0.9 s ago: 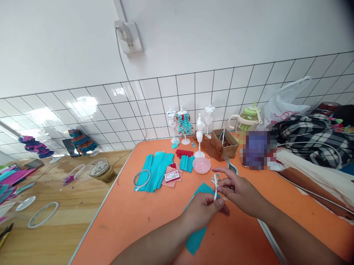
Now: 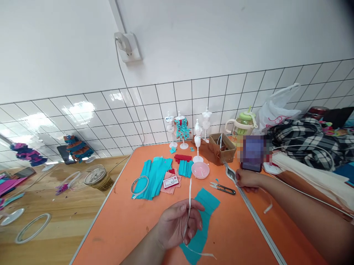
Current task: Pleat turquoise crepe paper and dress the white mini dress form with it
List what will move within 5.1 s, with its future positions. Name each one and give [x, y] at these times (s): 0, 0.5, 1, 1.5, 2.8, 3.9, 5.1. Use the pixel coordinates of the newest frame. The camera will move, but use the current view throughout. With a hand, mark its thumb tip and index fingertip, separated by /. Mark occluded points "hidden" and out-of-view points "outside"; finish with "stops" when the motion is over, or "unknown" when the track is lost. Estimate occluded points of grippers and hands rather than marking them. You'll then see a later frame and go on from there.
large turquoise crepe paper sheet: [204, 221] [204, 221] [203, 221] [200, 227] [197, 226] [198, 221] [202, 223]
long white tape strip: [189, 213] [208, 220] [245, 225] [209, 209] [207, 211] [209, 207] [211, 208]
left hand: [186, 203]/[201, 208] [216, 248]/[224, 215] [212, 230]/[213, 214] [193, 234]/[200, 216] [196, 227]/[197, 211] [193, 224]/[199, 205] [196, 225]/[202, 211]
right hand: [236, 186]/[237, 182] [212, 202]/[207, 198] [245, 179]/[241, 185] [207, 210]/[214, 212] [198, 210]/[203, 212] [204, 206]/[208, 208] [217, 209]/[219, 205]

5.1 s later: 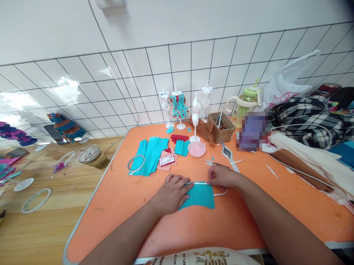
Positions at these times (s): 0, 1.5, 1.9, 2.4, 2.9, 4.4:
large turquoise crepe paper sheet: [195, 196] [179, 203] [175, 199] [178, 191] [179, 195] [181, 196]
long white tape strip: [204, 183] [202, 177] [193, 171] [188, 161] [193, 165] [192, 164]
black thread snips: [213, 163] [213, 163] [215, 163] [200, 167] stops
left hand: [189, 197]/[195, 186] [197, 188]/[195, 188] [191, 175]/[190, 175] [188, 164]/[186, 168] [192, 167]/[191, 172] [192, 167]/[191, 170]
right hand: [209, 184]/[212, 181] [216, 182]/[210, 175] [215, 165]/[217, 164] [198, 166]/[201, 175] [195, 166]/[197, 174] [195, 166]/[194, 174]

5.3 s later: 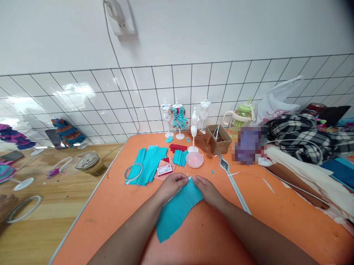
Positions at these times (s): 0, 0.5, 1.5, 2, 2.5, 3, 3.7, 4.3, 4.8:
large turquoise crepe paper sheet: [178, 208] [180, 211] [188, 205] [193, 190] [196, 189] [196, 185] [200, 185] [197, 193] [196, 199]
long white tape strip: [189, 179] [186, 177] [191, 187] [189, 175] hidden hidden hidden hidden hidden
black thread snips: [195, 180] [204, 178] [219, 183] stops
left hand: [191, 180]/[190, 183] [191, 178]/[190, 180] [194, 189]/[194, 190] [187, 179]/[185, 180] [191, 183]/[197, 181] [189, 180]/[192, 179] [187, 188]/[189, 192] [188, 184]/[191, 189] [190, 185]/[192, 190]
right hand: [193, 177]/[195, 186] [203, 176]/[204, 178] [197, 185]/[191, 180] [196, 181]/[194, 180] [195, 182]/[192, 183] [196, 180]/[194, 179] [195, 186]/[193, 188] [197, 187]/[195, 187] [195, 191]/[194, 191]

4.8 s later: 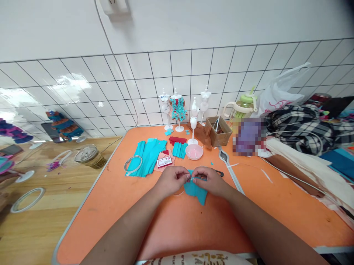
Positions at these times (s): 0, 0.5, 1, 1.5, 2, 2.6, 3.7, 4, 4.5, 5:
large turquoise crepe paper sheet: [195, 189] [195, 190] [201, 190] [204, 189] [200, 197] [195, 201] [189, 189] [189, 189] [189, 187] [189, 186]
white tape backing strip: hidden hidden [175, 170] [155, 162] hidden hidden [160, 151] stops
left hand: [189, 176]/[191, 181] [190, 178]/[191, 182] [169, 168]/[168, 172] [149, 162]/[150, 165] [164, 155]/[165, 148] [190, 190]/[189, 190] [192, 179]/[192, 175] [191, 174]/[191, 175] [192, 175]/[192, 177] [189, 174]/[192, 176]
right hand: [194, 181]/[193, 182] [194, 180]/[194, 181] [203, 179]/[201, 178] [209, 176]/[207, 176] [203, 184]/[200, 184] [193, 190]/[190, 181] [196, 174]/[193, 175] [194, 174]/[193, 176] [194, 174]/[193, 176] [192, 173]/[192, 174]

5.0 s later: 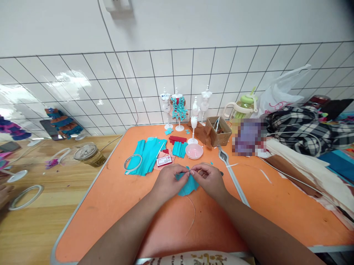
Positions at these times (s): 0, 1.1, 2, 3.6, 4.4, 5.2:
large turquoise crepe paper sheet: [189, 185] [187, 185] [150, 200] [154, 223] [159, 214] [150, 210]
left hand: [189, 173]/[192, 175] [183, 171]/[180, 174] [150, 182]/[151, 182] [159, 205]/[160, 206] [158, 196]/[157, 198] [157, 194]/[157, 194]
right hand: [193, 172]/[192, 173] [214, 155]/[215, 161] [163, 149]/[161, 144] [232, 175]/[237, 181] [233, 168]/[242, 166] [162, 151]/[157, 148]

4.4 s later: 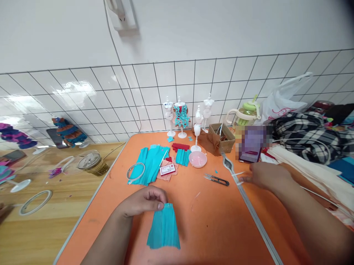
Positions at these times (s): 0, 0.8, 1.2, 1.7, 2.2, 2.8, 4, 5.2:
large turquoise crepe paper sheet: [164, 228] [154, 224] [155, 228] [157, 222] [157, 223] [158, 222] [186, 207] [188, 203]
white tape backing strip: [164, 158] [164, 158] [170, 158] [180, 160] [180, 155] [181, 151] hidden hidden
left hand: [162, 209]/[162, 210] [161, 206]/[161, 206] [161, 210]/[161, 209] [164, 205]/[163, 206] [166, 204]/[164, 205] [165, 205]/[164, 207] [188, 193]/[187, 194] [188, 190]/[194, 190]
right hand: [239, 177]/[248, 175] [165, 158]/[160, 155] [169, 155]/[165, 154] [188, 140]/[185, 141] unknown

